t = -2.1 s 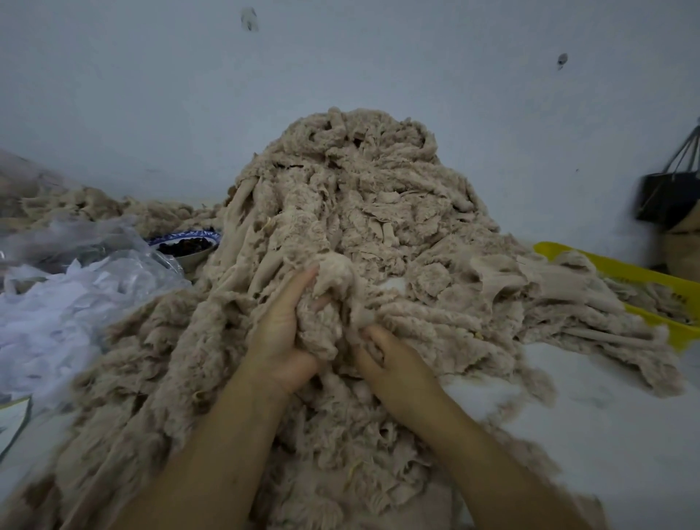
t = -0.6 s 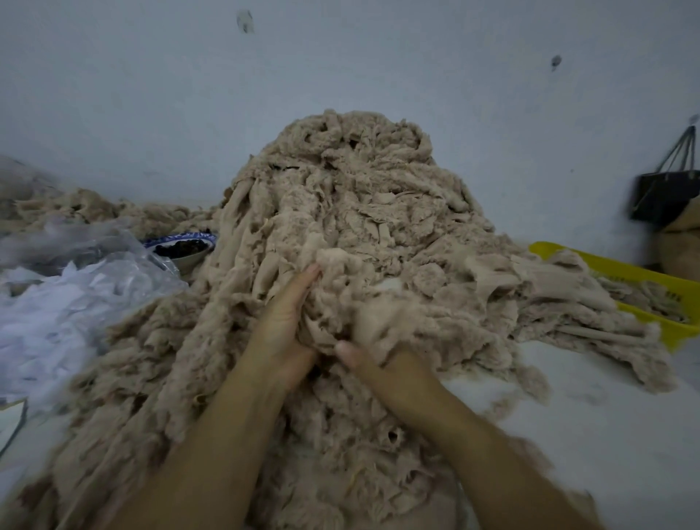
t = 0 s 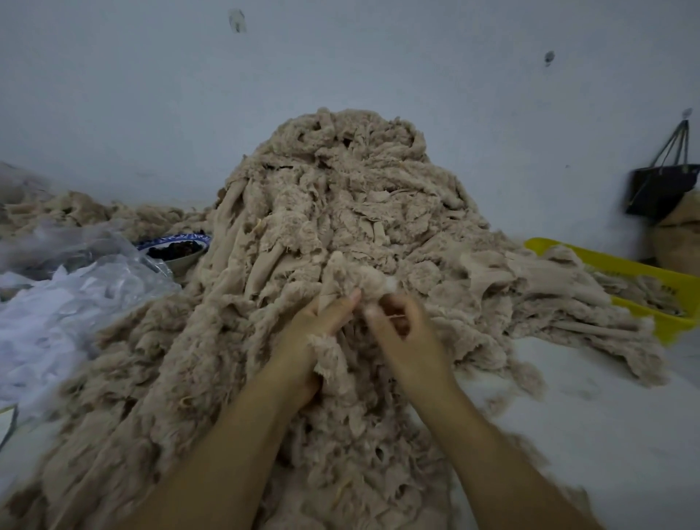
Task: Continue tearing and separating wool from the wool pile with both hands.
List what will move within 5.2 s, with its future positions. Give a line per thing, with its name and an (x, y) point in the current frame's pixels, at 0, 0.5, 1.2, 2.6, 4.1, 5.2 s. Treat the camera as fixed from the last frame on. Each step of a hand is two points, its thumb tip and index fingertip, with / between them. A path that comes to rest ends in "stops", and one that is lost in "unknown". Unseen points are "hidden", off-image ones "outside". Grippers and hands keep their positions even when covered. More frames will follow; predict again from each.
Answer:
beige wool clump: (352, 306) (367, 328) (384, 335) (398, 310) (432, 337) (420, 304)
small heap of beige wool pieces: (547, 298) (547, 298) (547, 298) (547, 298) (560, 291) (511, 261)
left hand: (363, 290)/(368, 292) (382, 319)/(394, 321) (379, 317)/(392, 320) (407, 280)/(407, 279) (397, 311)/(390, 310) (393, 271)/(399, 278)
right hand: (366, 303)/(370, 306) (363, 304)/(368, 316) (439, 293)/(432, 292) (422, 285)/(414, 292) (485, 275)/(471, 265) (450, 254)/(448, 251)

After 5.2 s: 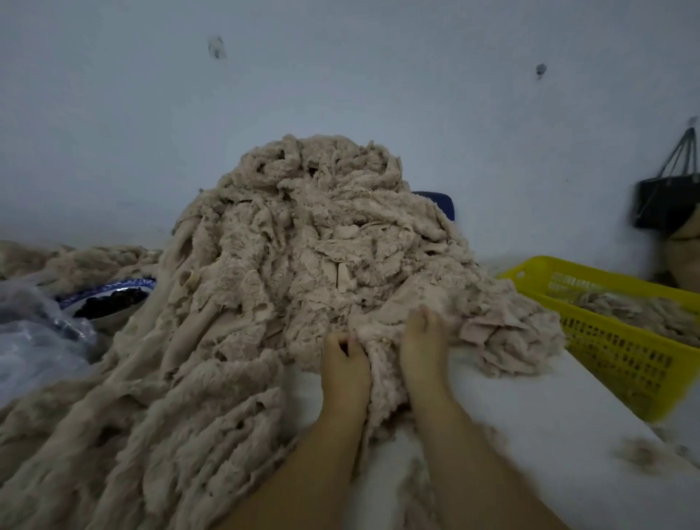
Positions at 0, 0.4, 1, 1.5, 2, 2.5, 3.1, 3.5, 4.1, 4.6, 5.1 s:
beige wool clump: (383, 372) (304, 433) (327, 429) (266, 511) (290, 472) (302, 457) (291, 447) (298, 426) (319, 453) (345, 455) (317, 444)
small heap of beige wool pieces: (492, 317) (465, 335) stops
left hand: (349, 331)/(357, 339) (275, 368)/(284, 376) (278, 396)/(280, 427) (253, 381)/(287, 395) (277, 438)/(303, 399) (212, 375)/(244, 381) (220, 376)/(248, 373) (212, 384)/(227, 385) (243, 384)/(297, 383) (305, 455)/(330, 448) (292, 410)/(319, 414)
right hand: (417, 308)/(419, 301) (297, 382)/(309, 408) (370, 340)/(354, 349) (254, 441)/(236, 445) (296, 394)/(306, 414) (396, 364)/(398, 370) (313, 384)/(301, 414) (397, 362)/(377, 390) (339, 363)/(320, 380) (357, 401)/(365, 391) (353, 368)/(350, 403)

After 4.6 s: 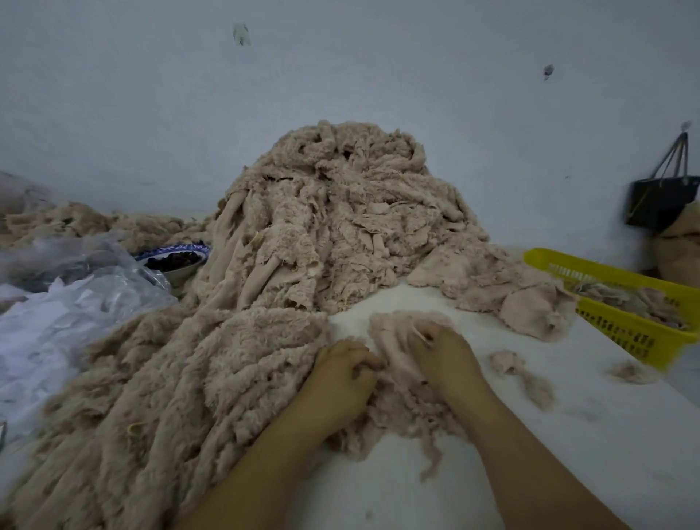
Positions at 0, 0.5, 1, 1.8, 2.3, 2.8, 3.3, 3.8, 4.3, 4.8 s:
beige wool clump: (399, 372) (387, 353) (346, 333) (371, 337) (358, 319) (350, 314) (354, 337) (337, 326) (388, 313) (404, 315)
left hand: (371, 368)/(390, 364) (373, 324)/(394, 326) (309, 296)/(318, 284) (338, 295)/(371, 314) (322, 311)/(344, 296) (340, 320)/(343, 291) (341, 325)/(354, 312) (330, 309)/(351, 309) (399, 352)/(393, 370) (359, 325)/(381, 365)
right hand: (408, 332)/(410, 329) (410, 302)/(409, 327) (412, 317)/(417, 332) (403, 324)/(393, 307) (416, 299)/(416, 333) (373, 310)/(369, 336) (363, 314)/(362, 304) (373, 304)/(357, 324) (387, 313)/(381, 302) (484, 276)/(460, 274)

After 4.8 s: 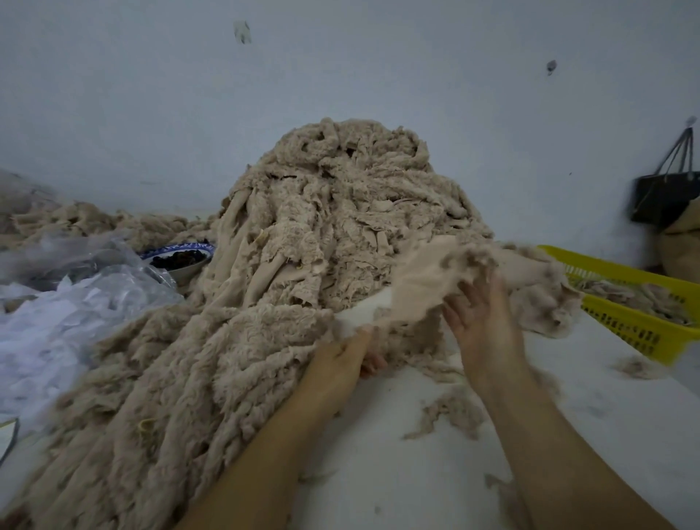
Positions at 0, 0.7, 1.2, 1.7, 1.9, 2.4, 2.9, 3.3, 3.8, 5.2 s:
beige wool clump: (410, 311) (356, 338) (343, 327) (403, 375) (392, 368) (375, 374) (383, 364) (368, 354) (379, 331) hidden
beige wool strip: hidden hidden hidden hidden hidden (264, 354) (264, 354) (264, 354) (264, 354) (349, 317)
left hand: (365, 321)/(388, 361) (351, 315)/(366, 319) (326, 303)/(346, 302) (400, 368)/(413, 363) (377, 306)/(399, 322) (355, 310)/(349, 313) (357, 303)/(385, 312) (331, 301)/(361, 304) (376, 329)/(382, 346) (259, 321)/(261, 303)
right hand: (489, 272)/(466, 270) (363, 343)/(351, 352) (433, 305)/(422, 333) (395, 306)/(372, 319) (384, 313)/(366, 319) (366, 320)/(349, 320) (397, 295)/(385, 314) (366, 319)/(373, 307) (371, 327)/(363, 322) (450, 313)/(448, 312)

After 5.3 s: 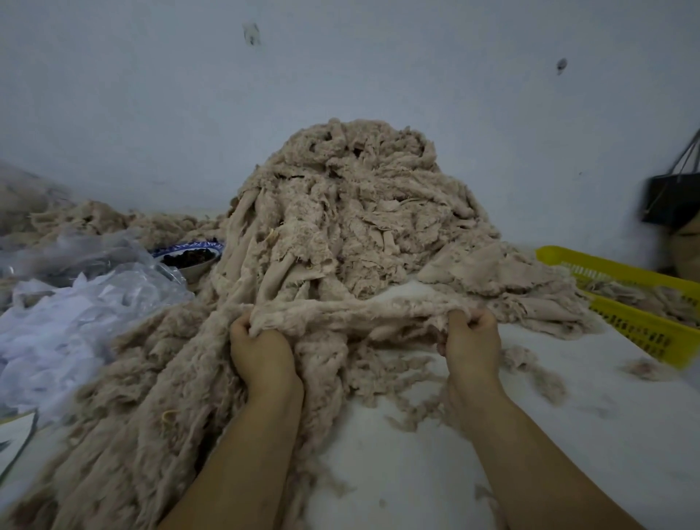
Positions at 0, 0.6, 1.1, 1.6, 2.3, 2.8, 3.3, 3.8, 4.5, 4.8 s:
beige wool strip: (355, 319) (398, 315) (414, 326) (390, 351) (378, 336) (379, 349) (357, 333) (343, 342) (339, 334) (349, 337)
left hand: (260, 325)/(259, 306) (341, 330)/(348, 323) (385, 316)/(386, 308) (390, 331)/(387, 353) (374, 314)/(386, 320) (381, 301)/(396, 311) (333, 290)/(355, 302) (321, 290)/(355, 295) (309, 289)/(334, 297) (352, 297)/(377, 301)
right hand: (455, 310)/(455, 315) (452, 297)/(442, 287) (426, 309)/(413, 300) (391, 303)/(390, 312) (401, 292)/(407, 324) (388, 303)/(398, 338) (406, 323)/(408, 339) (420, 312)/(401, 322) (453, 313)/(455, 334) (372, 314)/(373, 300)

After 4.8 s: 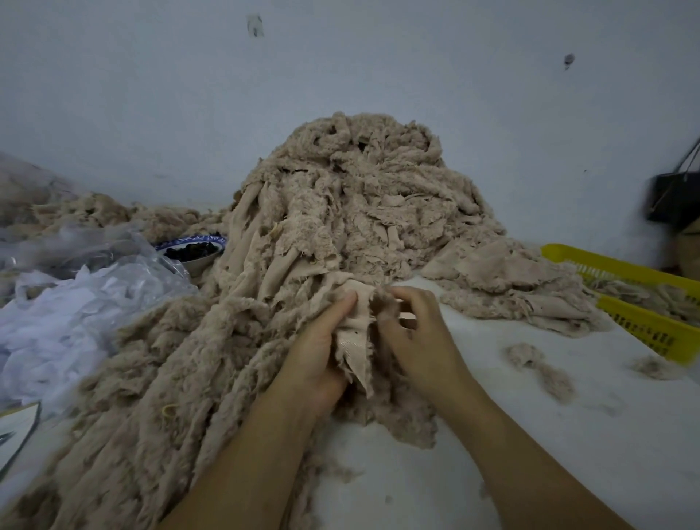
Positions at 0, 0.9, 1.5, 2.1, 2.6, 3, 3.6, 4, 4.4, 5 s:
beige wool strip: (355, 333) (379, 345) (335, 325) (357, 324) (363, 320) (394, 328) (399, 326) (400, 313) (369, 318) (380, 307)
left hand: (358, 293)/(383, 297) (375, 314)/(393, 315) (324, 295)/(344, 284) (303, 286)/(364, 288) (306, 289)/(342, 283) (380, 298)/(394, 296) (348, 304)/(366, 306) (364, 296)/(377, 343) (347, 292)/(362, 293) (324, 295)/(340, 290)
right hand: (378, 310)/(379, 296) (419, 314)/(401, 293) (465, 303)/(437, 304) (383, 308)/(388, 345) (410, 287)/(408, 306) (409, 293)/(407, 325) (457, 305)/(442, 310) (438, 298)/(436, 304) (390, 312)/(394, 297) (430, 279)/(420, 279)

